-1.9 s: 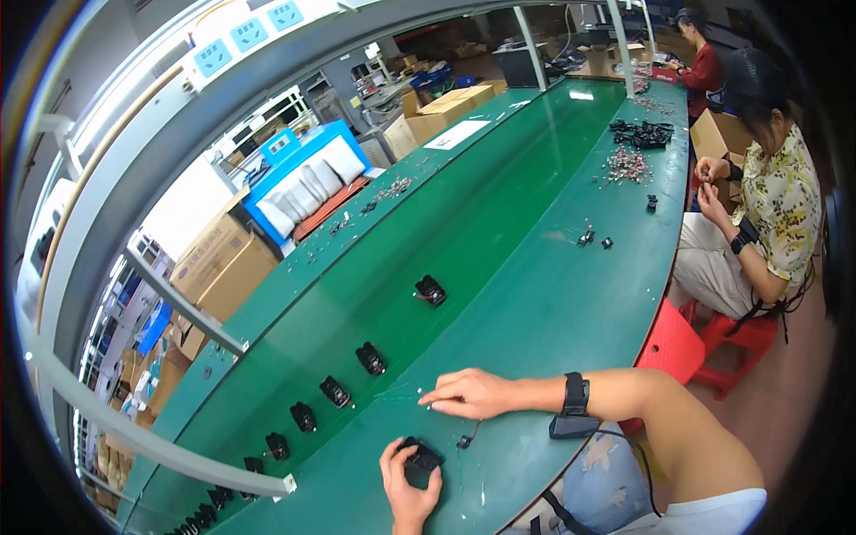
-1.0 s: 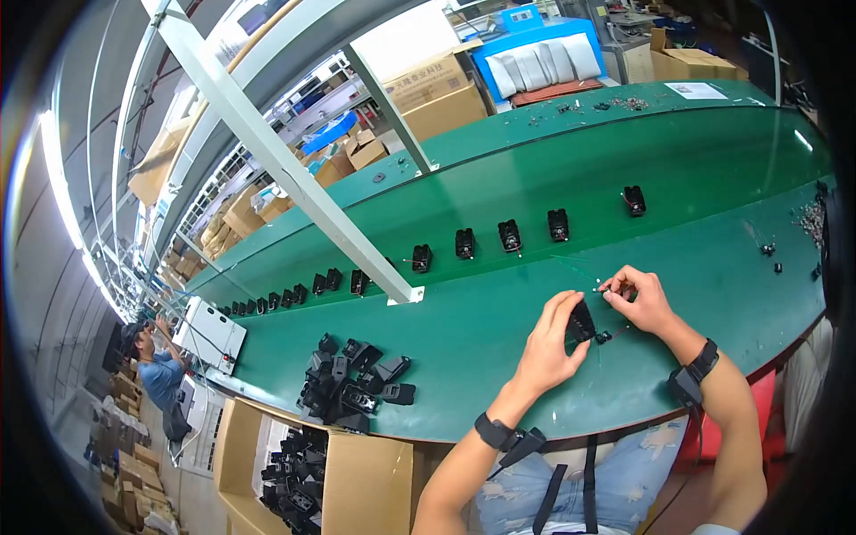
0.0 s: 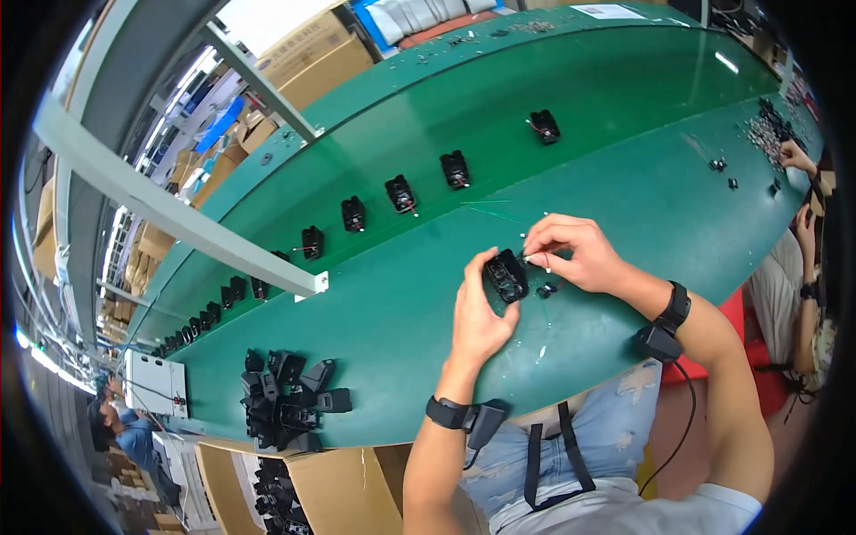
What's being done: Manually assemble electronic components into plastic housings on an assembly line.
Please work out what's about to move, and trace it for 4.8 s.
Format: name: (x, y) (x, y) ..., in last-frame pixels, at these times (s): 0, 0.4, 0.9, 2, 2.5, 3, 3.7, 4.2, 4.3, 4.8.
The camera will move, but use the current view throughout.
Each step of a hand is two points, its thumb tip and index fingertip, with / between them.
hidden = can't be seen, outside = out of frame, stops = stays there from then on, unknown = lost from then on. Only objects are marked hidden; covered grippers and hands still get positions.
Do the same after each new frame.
black plastic housing: (506, 276) (509, 278) (506, 286) (493, 286) (509, 255) (543, 261) (528, 246) (525, 266) (525, 271) (527, 274)
small wired electronic component: (531, 259) (525, 286) (519, 299) hidden hidden hidden hidden hidden hidden hidden
left hand: (513, 295)/(489, 247) (526, 300)/(494, 250) (526, 315)/(485, 248) (348, 340)/(252, 295) (514, 298)/(490, 227) (536, 292)/(516, 235) (544, 281)/(509, 228) (544, 291)/(510, 239) stops
right hand: (533, 260)/(531, 252) (530, 288)/(530, 280) (518, 299)/(519, 291) (512, 306)/(504, 289) (521, 292)/(525, 263) (544, 274)/(540, 263) (539, 261)/(536, 252) (540, 274)/(542, 267) (539, 277)/(542, 270) (540, 281)/(542, 274)

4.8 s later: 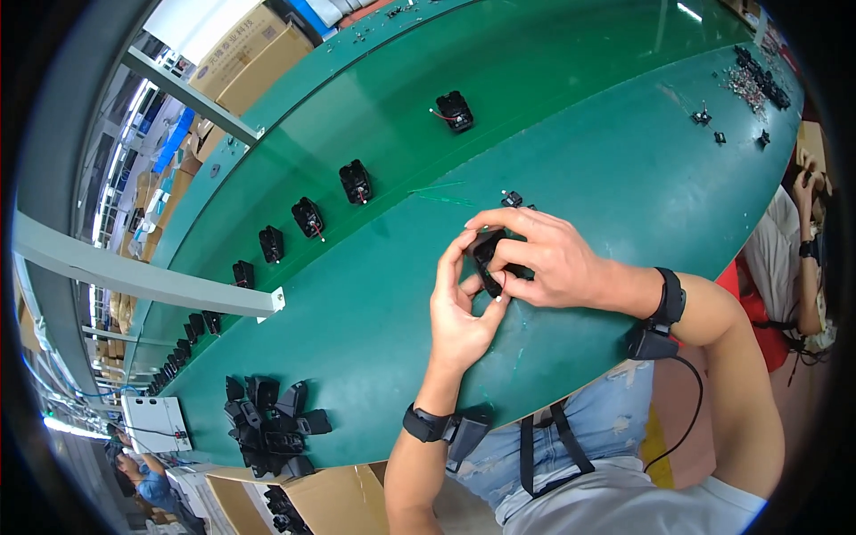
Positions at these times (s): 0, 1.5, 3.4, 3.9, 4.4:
black plastic housing: (491, 261) (497, 259) (464, 120) stops
left hand: (511, 290)/(469, 230) (512, 284)/(462, 252) (532, 352)/(520, 339) (462, 408)/(432, 401) (462, 452)/(483, 442)
right hand: (504, 272)/(505, 265) (524, 273)/(520, 273) (600, 125)/(599, 119) (616, 103)/(610, 104) (630, 97)/(628, 90)

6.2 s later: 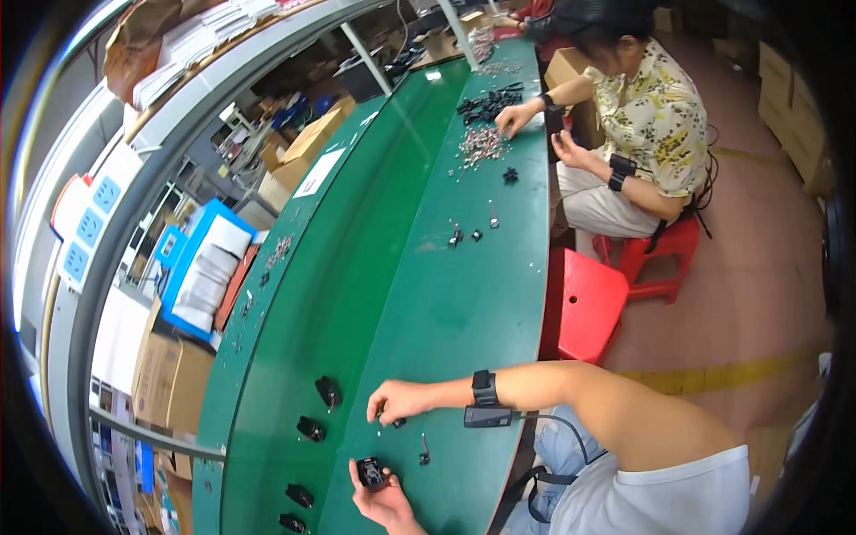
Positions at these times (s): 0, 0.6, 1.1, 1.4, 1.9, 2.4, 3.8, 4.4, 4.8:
black plastic housing: (370, 473) (385, 474) (407, 464) (401, 469) (391, 465) (394, 474) (387, 462) (386, 461) (345, 363)
small wired electronic component: (379, 412) (371, 410) (388, 435) (387, 447) (384, 469) hidden hidden hidden hidden
left hand: (354, 483)/(349, 461) (374, 480)/(362, 463) (406, 472)/(383, 450) (409, 480)/(377, 453) (408, 478)/(365, 445) (361, 468)/(398, 451) (375, 461)/(403, 451) (379, 455)/(398, 464) (367, 525)/(361, 525)
right hand: (381, 420)/(371, 420) (369, 421)/(367, 419) (385, 447)/(384, 444) (382, 448)/(378, 445) (402, 459)/(397, 456) (409, 460)/(400, 460) (407, 460)/(402, 457) (400, 448)/(407, 451) (364, 370)/(354, 362)

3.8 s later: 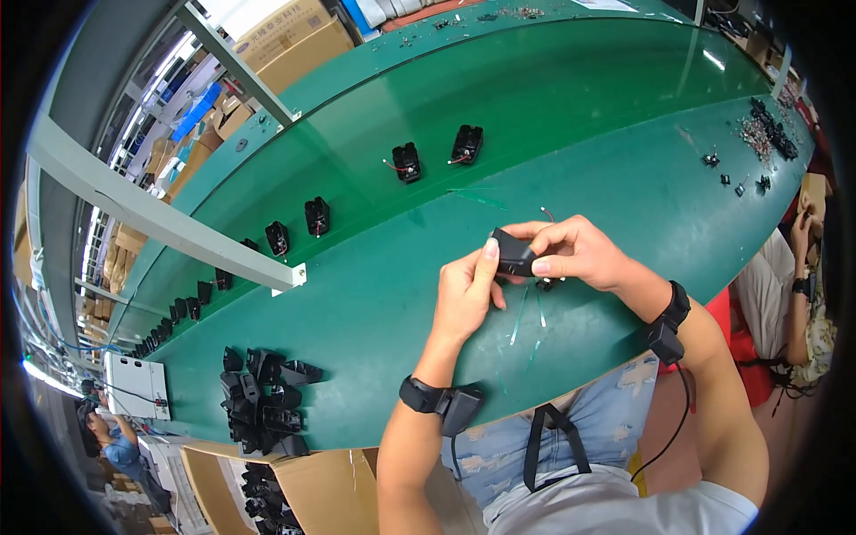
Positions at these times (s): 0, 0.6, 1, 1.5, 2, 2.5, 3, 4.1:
black plastic housing: (515, 254) (513, 252) (536, 129) (521, 133) stops
black plastic housing: (304, 373) (304, 373) (304, 373) (303, 372) (388, 344) (457, 271) (458, 273) (454, 263)
small wired electronic component: (564, 231) (564, 231) (564, 231) (564, 231) (547, 223) (490, 232) (488, 239) hidden
left hand: (490, 240)/(513, 260) (497, 240)/(492, 267) (387, 301)/(379, 294) (330, 373)/(316, 362) (409, 342)/(377, 306) (466, 254)/(463, 243) (456, 254)/(449, 244) (461, 256)/(448, 238)
right hand: (533, 273)/(524, 265) (536, 254)/(531, 264) (537, 155)/(533, 140) (554, 219)/(553, 191) (546, 225)/(536, 212) (487, 232)/(483, 224) (457, 245)/(457, 242) (454, 235)/(459, 232)

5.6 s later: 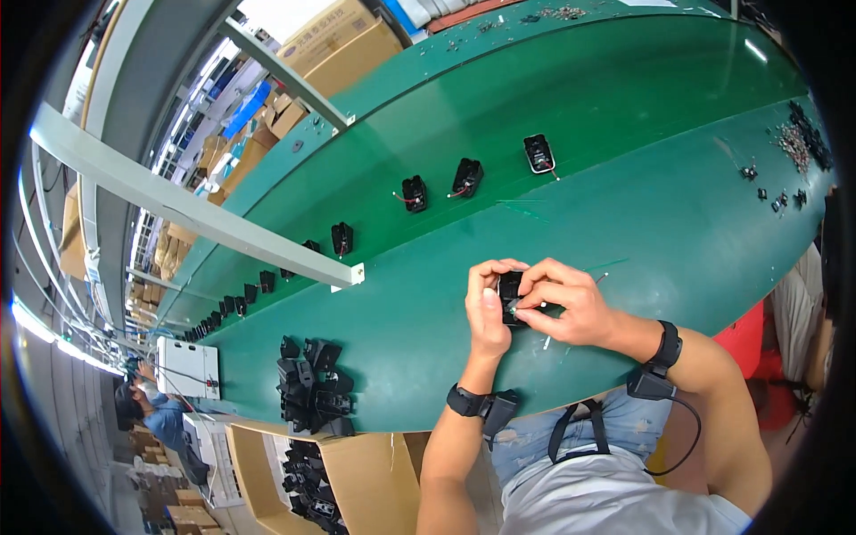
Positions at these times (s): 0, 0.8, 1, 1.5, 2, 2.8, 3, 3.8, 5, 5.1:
black plastic housing: (514, 297) (511, 283) (516, 283) (470, 316) (604, 154) (578, 142) (575, 156) stops
pile of black plastic housings: (314, 387) (314, 387) (314, 387) (314, 387) (314, 387) (314, 382) (326, 361) (423, 338) stops
left hand: (488, 287)/(502, 267) (491, 296)/(499, 276) (485, 292)/(501, 272) (528, 279)/(501, 234) (370, 385)/(314, 362) (341, 403)/(311, 386) (374, 364)/(343, 345) (299, 372)/(260, 370) (352, 297)/(332, 287) (364, 304)/(349, 295)
right hand: (521, 313)/(527, 306) (526, 314)/(531, 304) (530, 330)/(525, 307) (546, 318)/(529, 302) (628, 162)/(621, 149) (593, 182)/(588, 162) (615, 217)/(607, 198) (630, 210)/(625, 187) stops

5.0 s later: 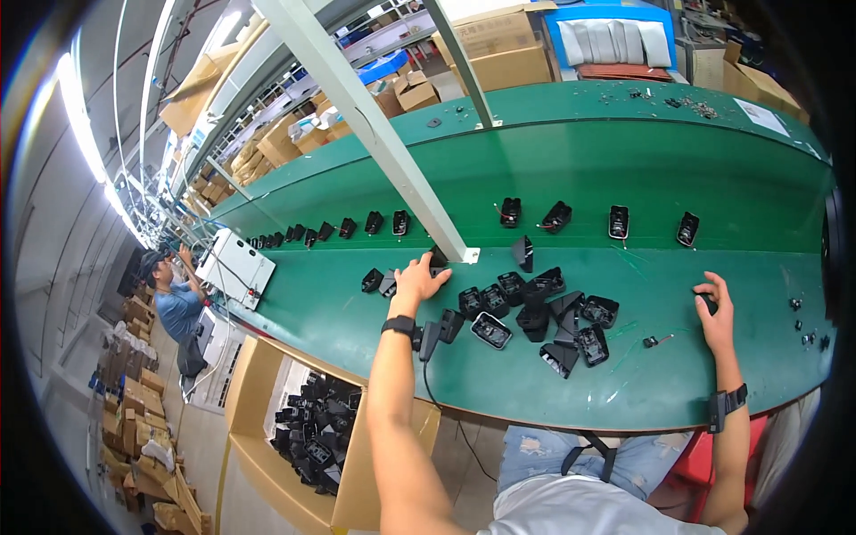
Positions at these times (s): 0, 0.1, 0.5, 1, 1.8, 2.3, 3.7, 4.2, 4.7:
black plastic housing: (372, 280) (372, 280) (377, 277) (433, 270) (415, 354) (619, 437) (639, 306) (635, 294) (640, 296)
small wired electronic component: (650, 342) (650, 342) (650, 342) (650, 342) (650, 342) (650, 342) (667, 304) (649, 299) (658, 304)
left hand: (451, 270)/(432, 254) (461, 281)/(447, 268) (408, 271)/(374, 250) (436, 280)/(431, 280) (420, 347)/(415, 338) (616, 430)/(627, 408) (639, 316)/(630, 260) (635, 307)/(626, 254) (637, 310)/(630, 262)
right hand: (699, 300)/(706, 273) (701, 299)/(707, 272) (704, 294)/(709, 272) (686, 297)/(695, 276) (682, 284)/(686, 270) (687, 281)/(686, 271) (660, 299)/(658, 278) (643, 300)/(635, 289) (648, 308)/(646, 297)

